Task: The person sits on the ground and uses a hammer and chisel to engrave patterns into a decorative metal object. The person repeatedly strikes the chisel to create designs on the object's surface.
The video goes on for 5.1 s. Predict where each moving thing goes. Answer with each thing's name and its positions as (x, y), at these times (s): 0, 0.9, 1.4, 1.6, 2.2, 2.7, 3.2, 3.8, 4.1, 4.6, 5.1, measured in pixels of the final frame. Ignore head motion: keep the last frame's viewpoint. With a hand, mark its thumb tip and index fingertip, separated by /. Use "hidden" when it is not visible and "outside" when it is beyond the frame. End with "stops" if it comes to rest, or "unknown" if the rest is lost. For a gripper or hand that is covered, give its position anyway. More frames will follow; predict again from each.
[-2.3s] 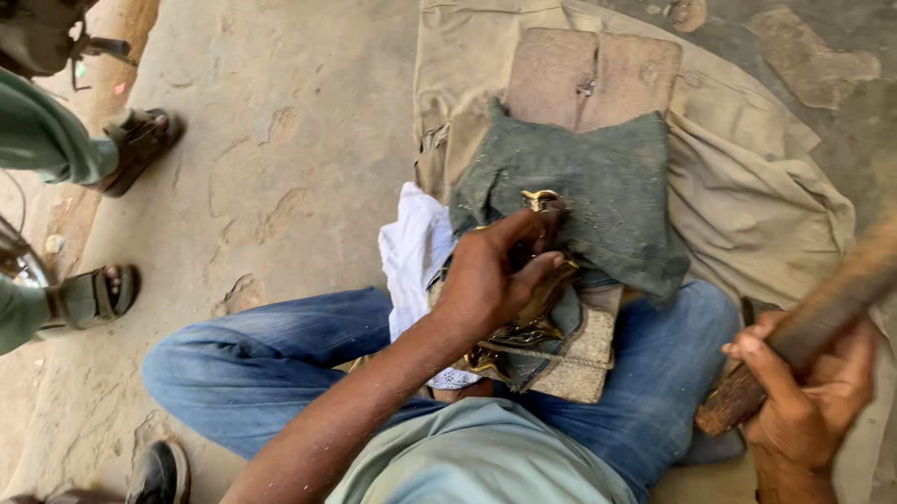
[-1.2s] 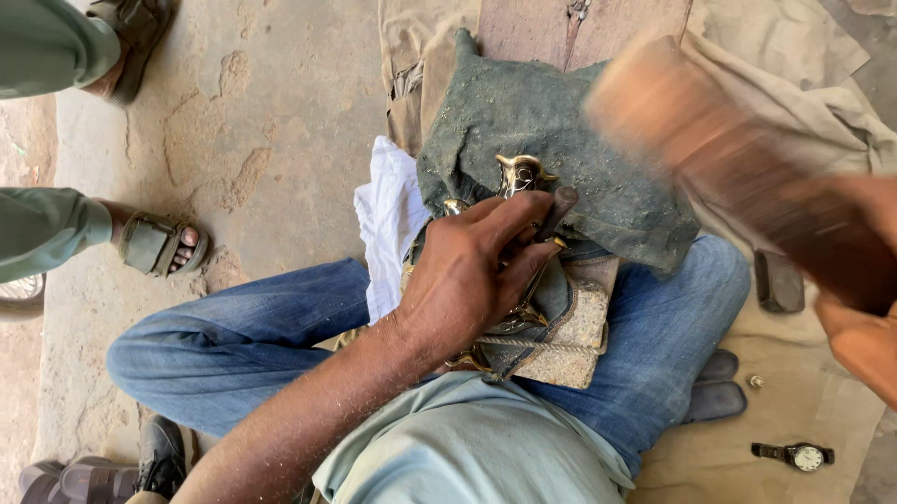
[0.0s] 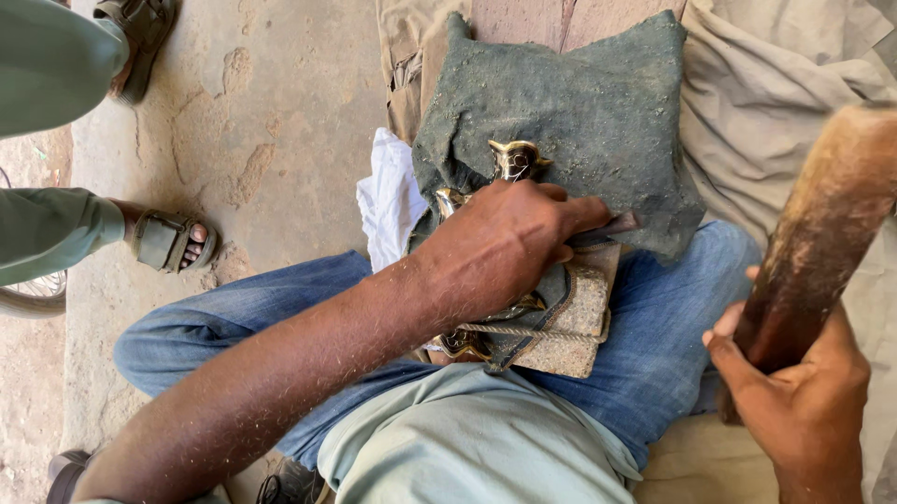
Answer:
wooden mallet stick: (810, 259) (724, 366) (719, 345) (754, 285) (816, 190) (820, 179) (709, 250) (752, 358) (674, 364) (735, 378) (664, 374)
small steel chisel: (605, 228) (615, 275) (582, 217) (522, 216) (518, 220) (565, 223) (572, 222) (615, 274) (611, 291) (616, 291) (610, 302)
left hand: (575, 240)/(613, 206) (597, 245)/(591, 259) (571, 239)/(600, 205) (531, 253)/(513, 226) (531, 249)/(516, 216) (547, 254)/(561, 211) (552, 258)/(578, 209) (592, 256)/(603, 257) (591, 265)/(591, 263) (599, 264)/(598, 264) (607, 282)/(596, 276)
right hand: (717, 339)/(750, 281) (632, 398)/(669, 373) (637, 383)/(675, 354) (688, 359)/(722, 332) (779, 304)/(786, 232) (773, 310)/(771, 241) (738, 313)/(759, 257) (647, 397)/(686, 370) (630, 408)/(666, 383) (632, 406)/(673, 382) (632, 414)/(669, 389)

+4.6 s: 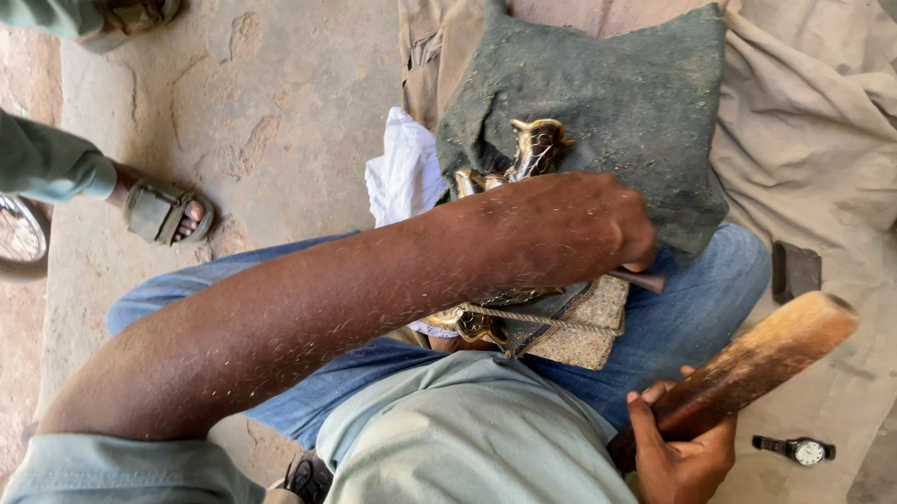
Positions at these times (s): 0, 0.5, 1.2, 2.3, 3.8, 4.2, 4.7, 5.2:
wooden mallet stick: (736, 375) (664, 369) (851, 211) outside (657, 280) (655, 302) (739, 236) (791, 80)
small steel chisel: (635, 279) (628, 289) (521, 169) (575, 165) (593, 208) (625, 223) (620, 177) (519, 182)
left hand: (620, 250)/(618, 251) (628, 268)/(615, 262) (547, 208)/(517, 191) (572, 210)/(588, 158) (576, 232)/(615, 211) (596, 231)/(633, 219) (601, 206)/(628, 156) (535, 206)/(522, 161)
right hand: (631, 397)/(674, 376) (628, 406)/(668, 383) (791, 293)/(808, 268) (834, 299)/outside (645, 352)/(682, 321) (645, 354)/(687, 329) (755, 301)/(823, 222) (784, 236)/(844, 102)

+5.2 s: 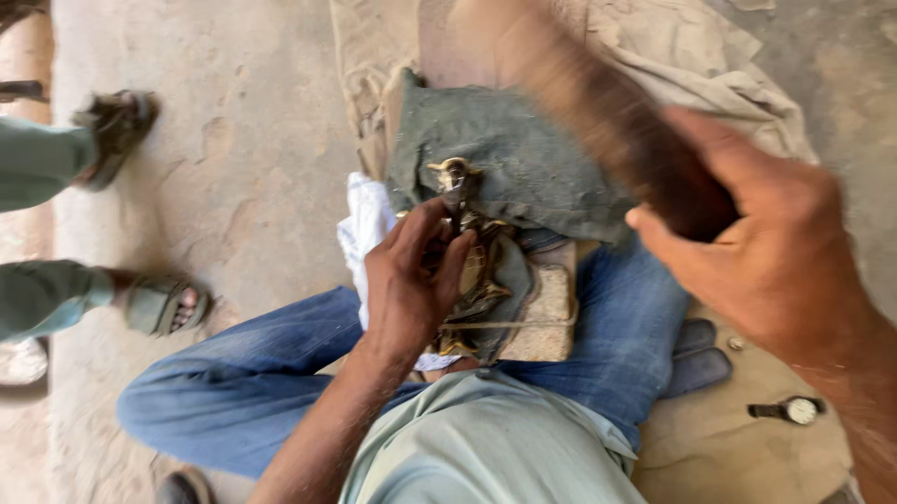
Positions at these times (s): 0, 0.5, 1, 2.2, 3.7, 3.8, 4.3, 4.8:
wooden mallet stick: (603, 119) (570, 183) (620, 159) (661, 295) (762, 270) (791, 285) (697, 220) (685, 94)
small steel chisel: (454, 217) (456, 211) (404, 244) hidden (398, 186) (425, 191) (456, 216) (442, 217)
left hand: (471, 234)/(453, 201) (467, 238)/(452, 199) (447, 253)/(425, 232) (560, 466)/(589, 467) (415, 220)/(406, 189) (434, 232)/(428, 195) (454, 245)/(468, 193) (443, 251)/(442, 214)
right hand: (635, 223)/(635, 129) (629, 243)/(613, 163) (674, 245)/(698, 184) (632, 299)/(647, 294) (657, 353)/(694, 286) (652, 353)/(685, 286) (641, 312)/(659, 274) (620, 240)/(612, 175)

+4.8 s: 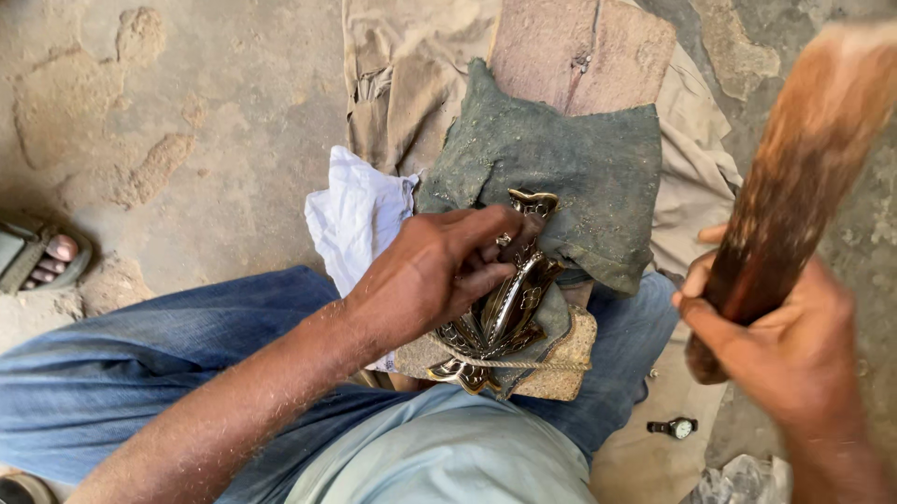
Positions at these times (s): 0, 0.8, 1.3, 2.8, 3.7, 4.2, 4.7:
wooden mallet stick: (785, 196) (641, 358) (692, 190) (733, 433) (718, 387) (659, 396) (756, 408)
small steel chisel: (516, 241) (567, 314) (507, 237) (544, 336) (539, 273) (543, 306) (533, 294)
left hand: (510, 277)/(518, 238) (531, 298)/(579, 298) (506, 279)/(506, 231) (510, 332)/(567, 329) (523, 303)/(567, 269) (513, 317)/(571, 304) (504, 310)/(559, 284)
right hand: (676, 297)/(684, 238) (643, 384)/(668, 374) (702, 289)/(711, 240) (645, 397)/(673, 398) (623, 428)/(666, 392) (605, 416)/(645, 408) (622, 407)/(651, 399)

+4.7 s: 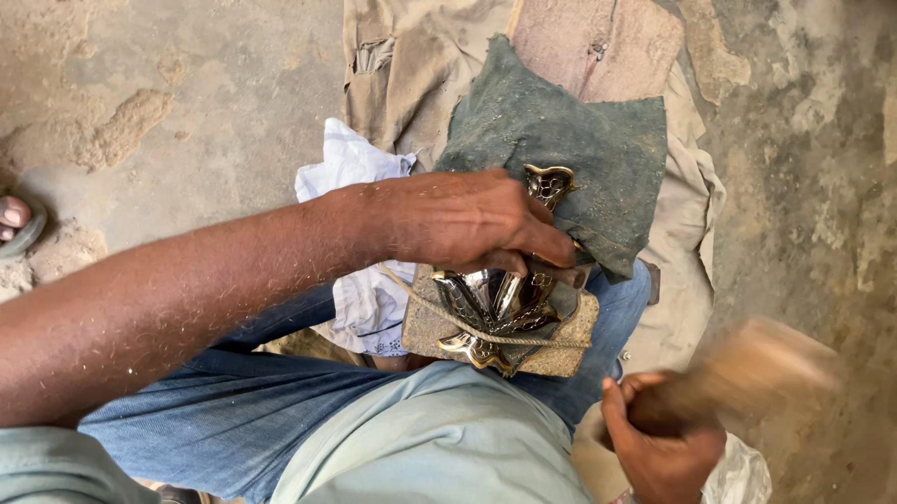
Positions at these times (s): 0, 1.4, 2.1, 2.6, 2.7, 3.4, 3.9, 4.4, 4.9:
wooden mallet stick: (729, 381) (617, 165) (638, 134) (597, 201) (607, 204) (677, 323) (688, 361) (612, 351) (642, 291)
small steel chisel: (554, 272) (490, 202) (410, 216) (576, 390) (603, 401) (583, 248) (581, 269) (574, 287) (567, 239)
engraved brass vase: (507, 280) (507, 280) (507, 280) (505, 244) (510, 248) (513, 268) stops
left hand: (523, 286)/(579, 263) (482, 244)/(496, 194) (441, 268)/(428, 234) (549, 401)/(573, 380) (573, 413)/(599, 389) (557, 275)/(609, 233) (554, 287)/(612, 257) (564, 258)/(597, 272) (560, 254)/(589, 229)
right hand: (607, 380)/(635, 373) (655, 215)/(646, 127) (632, 234)/(648, 177) (550, 251)/(573, 215) (557, 253)/(579, 218) (605, 378)/(639, 335) (588, 382)/(613, 364) (589, 371)/(614, 377) (650, 336)/(678, 308)

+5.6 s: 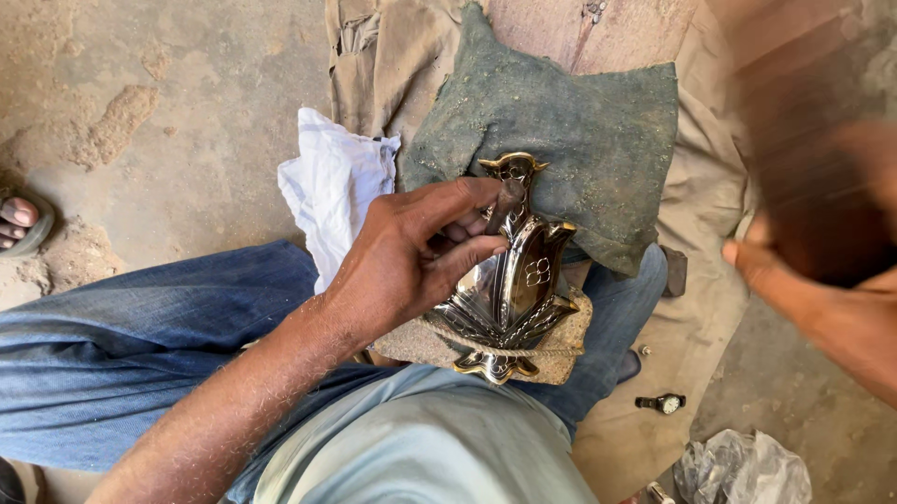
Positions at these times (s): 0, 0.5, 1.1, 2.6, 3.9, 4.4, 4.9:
wooden mallet stick: (806, 140) (785, 92) outside (648, 160) (693, 354) (831, 336) (543, 72)
small steel chisel: (500, 210) (476, 206) (448, 205) (488, 203) (544, 292) (457, 195) (443, 195)
left hand: (501, 250)/(504, 185) (485, 245)/(473, 189) (481, 231)/(443, 210) (499, 246)/(487, 179) (515, 278)/(552, 275) (480, 228)/(451, 219) (477, 218)/(441, 206)
right hand: (742, 258)/(756, 180) (724, 212)/(734, 107) (761, 202)/(790, 144) (717, 196)/(680, 112) (686, 339)/(710, 338) (741, 309)/(838, 244) (670, 123)/(608, 2)

